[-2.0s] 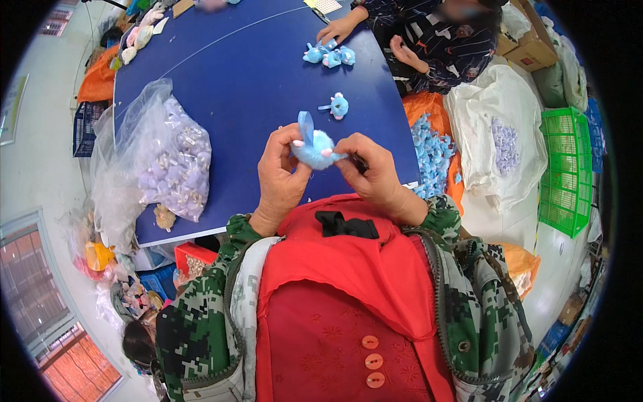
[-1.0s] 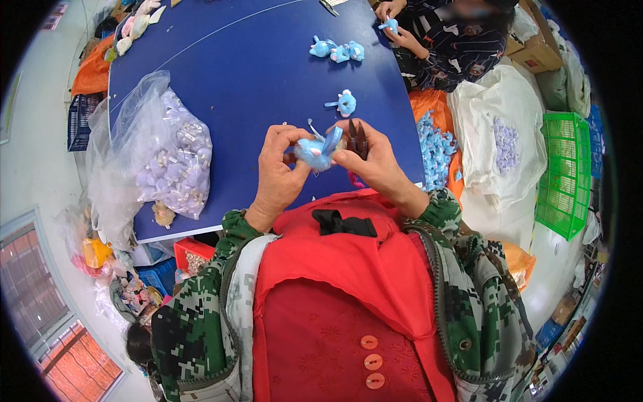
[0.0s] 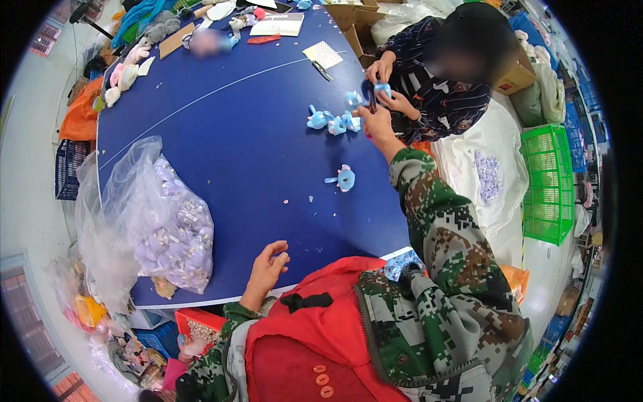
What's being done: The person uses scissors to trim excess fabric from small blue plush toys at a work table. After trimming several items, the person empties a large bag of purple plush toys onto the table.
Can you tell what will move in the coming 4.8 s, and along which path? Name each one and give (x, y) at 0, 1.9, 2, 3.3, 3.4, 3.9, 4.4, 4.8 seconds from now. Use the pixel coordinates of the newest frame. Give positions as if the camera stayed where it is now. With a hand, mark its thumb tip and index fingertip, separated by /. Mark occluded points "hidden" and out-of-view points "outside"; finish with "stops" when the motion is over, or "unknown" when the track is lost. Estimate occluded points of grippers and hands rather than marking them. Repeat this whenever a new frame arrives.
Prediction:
small thread scissors with pink cord: (372, 100) (360, 255) (371, 254) (396, 240) (393, 240) (368, 251) (366, 152) (349, 148)
small blue plush toy: (354, 99) (380, 145) (380, 145) hidden hidden hidden hidden hidden
small blue plush toy: (352, 122) (339, 241) (341, 244) (329, 264) (329, 262) (337, 246) (353, 147) (353, 85)
left hand: (285, 254)/(284, 243) (349, 255)/(337, 233) (350, 257)/(338, 236) (328, 274)/(318, 253) (327, 271)/(317, 251) (334, 251)/(327, 231) (286, 253)/(288, 244) (265, 259)/(270, 255)
right hand: (359, 109)/(358, 113) (371, 239)/(370, 228) (365, 247)/(365, 238) (376, 246)/(374, 247) (370, 256)/(369, 253) (353, 261)/(355, 252) (358, 153)/(361, 152) (332, 124)/(348, 114)

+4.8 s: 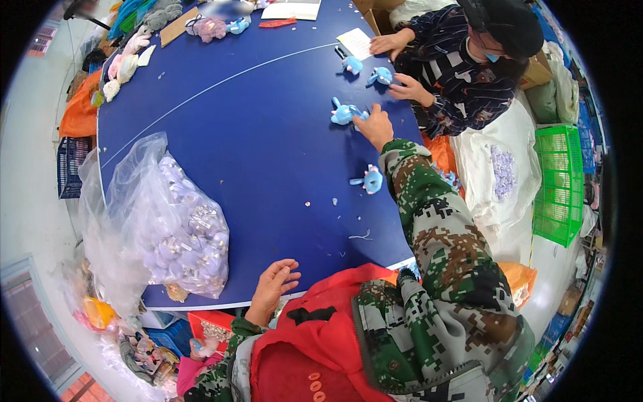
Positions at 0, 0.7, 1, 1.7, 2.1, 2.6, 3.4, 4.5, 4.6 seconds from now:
small thread scissors with pink cord: (378, 147) (348, 139) hidden hidden hidden (411, 239) (430, 281) (432, 274) (419, 285)
small blue plush toy: (362, 118) (305, 145) (298, 147) (299, 177) (309, 179) (371, 237) (407, 319) (409, 362) (414, 363)
left hand: (286, 267)/(291, 262) (311, 253)/(317, 247) (286, 268)/(290, 261) (278, 248)/(282, 243) (310, 187)/(300, 166) (370, 245)/(359, 208) (384, 290)/(387, 275) (392, 314)/(387, 287) (392, 311)/(387, 284)
right hand: (358, 118)/(374, 108) (342, 142)/(345, 131) (306, 143)/(305, 134) (322, 180)/(323, 175) (354, 248)/(354, 246) (392, 248)/(390, 238) (406, 294)/(408, 270) (426, 273)/(413, 277) (407, 293)/(403, 283)

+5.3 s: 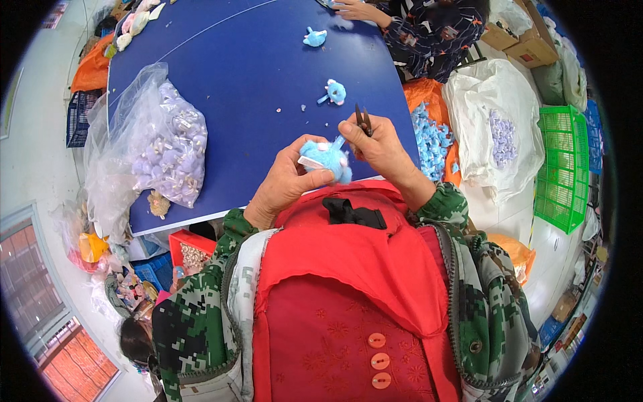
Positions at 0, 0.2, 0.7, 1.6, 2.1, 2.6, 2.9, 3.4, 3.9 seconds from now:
small thread scissors with pink cord: (363, 123) (381, 112) (375, 121) (355, 123) (366, 92) (341, 103) (326, 110) (317, 111) (371, 108)
small blue plush toy: (325, 160) (318, 152) (320, 148) (330, 134) (337, 86) outside outside outside hidden
small blue plush toy: (336, 91) (336, 91) (336, 91) (336, 91) (336, 91) (335, 97) (311, 104) (302, 127) (318, 134)
left hand: (331, 174)/(328, 147) (326, 162)/(321, 137) (315, 149)/(321, 133) (314, 140)/(316, 127) (276, 151)/(282, 146) (238, 159)/(244, 156) (250, 147)/(255, 143) (302, 132)/(295, 109) (330, 154)/(315, 114)
right hand: (346, 120)/(346, 133) (362, 120)/(359, 123) (352, 129)/(354, 117) (339, 124)/(337, 133) (354, 88)/(351, 96) (335, 100)/(341, 88) (312, 97)/(309, 106) (306, 125)/(302, 128) (341, 119)/(341, 117)

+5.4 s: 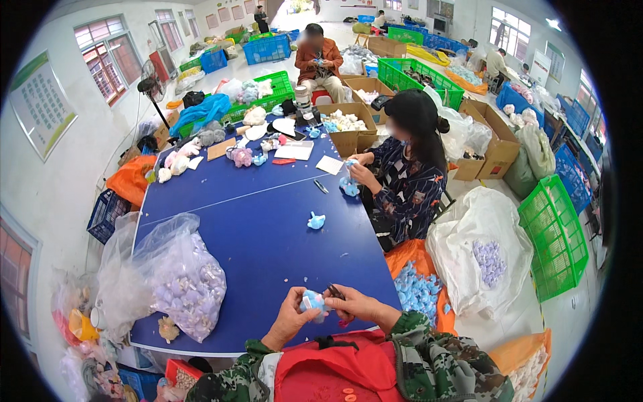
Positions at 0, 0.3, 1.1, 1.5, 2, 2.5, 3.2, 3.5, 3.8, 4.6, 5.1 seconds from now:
small thread scissors with pink cord: (336, 293) (347, 289) (346, 297) (355, 283) (353, 301) (377, 314) (394, 298) (368, 298) (363, 297) (367, 297) (369, 300)
small blue plush toy: (313, 303) (320, 306) (331, 322) (333, 315) (329, 308) (353, 311) hidden hidden hidden hidden hidden
left hand: (320, 310)/(310, 293) (325, 314)/(322, 299) (333, 310)/(337, 311) (331, 304)/(334, 305) (326, 290)/(330, 290) (336, 290)/(343, 290) (348, 302)/(353, 303) (356, 312)/(364, 312) (352, 309)/(357, 315) stops
right hand: (327, 301)/(330, 305) (332, 298)/(336, 301) (332, 301)/(337, 304) (343, 282)/(344, 292) (338, 303)/(341, 303) (369, 313)/(371, 310) (391, 292)/(378, 298) (364, 290)/(351, 293) (359, 291)/(347, 295) (363, 294)/(352, 299) (363, 299)/(353, 303)

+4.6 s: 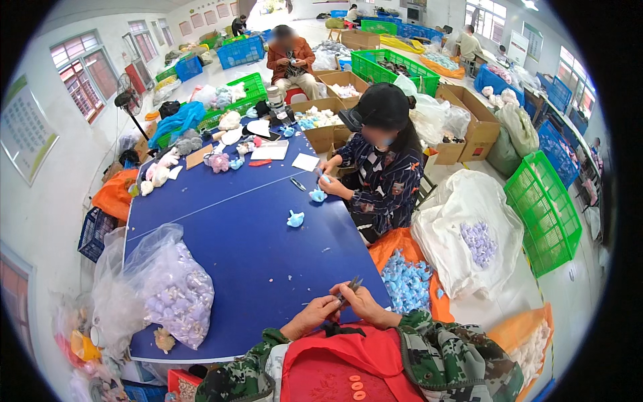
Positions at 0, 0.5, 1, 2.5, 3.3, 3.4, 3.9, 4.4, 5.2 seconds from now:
small thread scissors with pink cord: (349, 289) (350, 292) (352, 293) (353, 295) (254, 327) (251, 329) (226, 343) (231, 343) (159, 358)
left hand: (338, 301)/(342, 309) (338, 301)/(342, 309) (338, 298)/(339, 309) (338, 305)/(341, 315) (249, 337)/(254, 340) (247, 338)/(252, 341) (228, 349)/(233, 350) (231, 348)/(237, 351) (163, 363)/(167, 364)
right hand: (343, 286)/(333, 293) (344, 291)/(335, 296) (345, 294)/(336, 300) (352, 291)/(342, 300) (339, 326)/(334, 329) (338, 328)/(333, 331) (329, 344)/(326, 346) (327, 336)/(325, 338) (279, 312)/(281, 315)

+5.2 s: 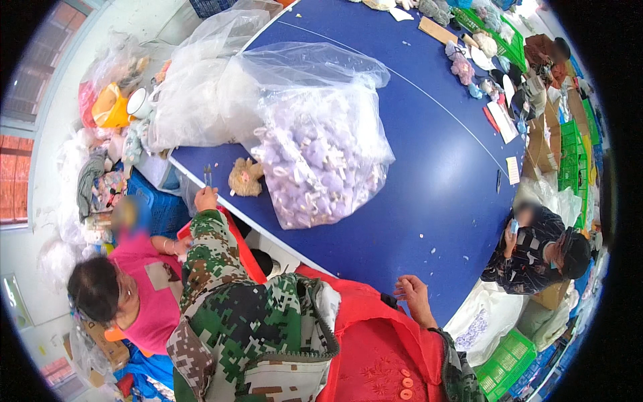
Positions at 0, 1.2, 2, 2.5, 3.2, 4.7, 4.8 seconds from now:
small thread scissors with pink cord: (208, 179) (221, 166) (221, 166) (221, 166) (221, 166) hidden hidden
clear bag of purple plush toys: (320, 153) (375, 161) (400, 209) (435, 219) (433, 221) (465, 229) (477, 233)
left hand: (207, 186)/(211, 188) (441, 217)/(455, 201) (359, 195)/(344, 199) (439, 189)/(428, 207) (420, 231)/(419, 238) (445, 94)/(443, 97) (481, 85)/(479, 86)
right hand: (406, 279)/(400, 278) (421, 212)/(426, 203) (405, 284)/(400, 285) (384, 272)/(386, 265) (367, 267)/(353, 269) (454, 313)/(435, 318) (458, 318)/(438, 320)

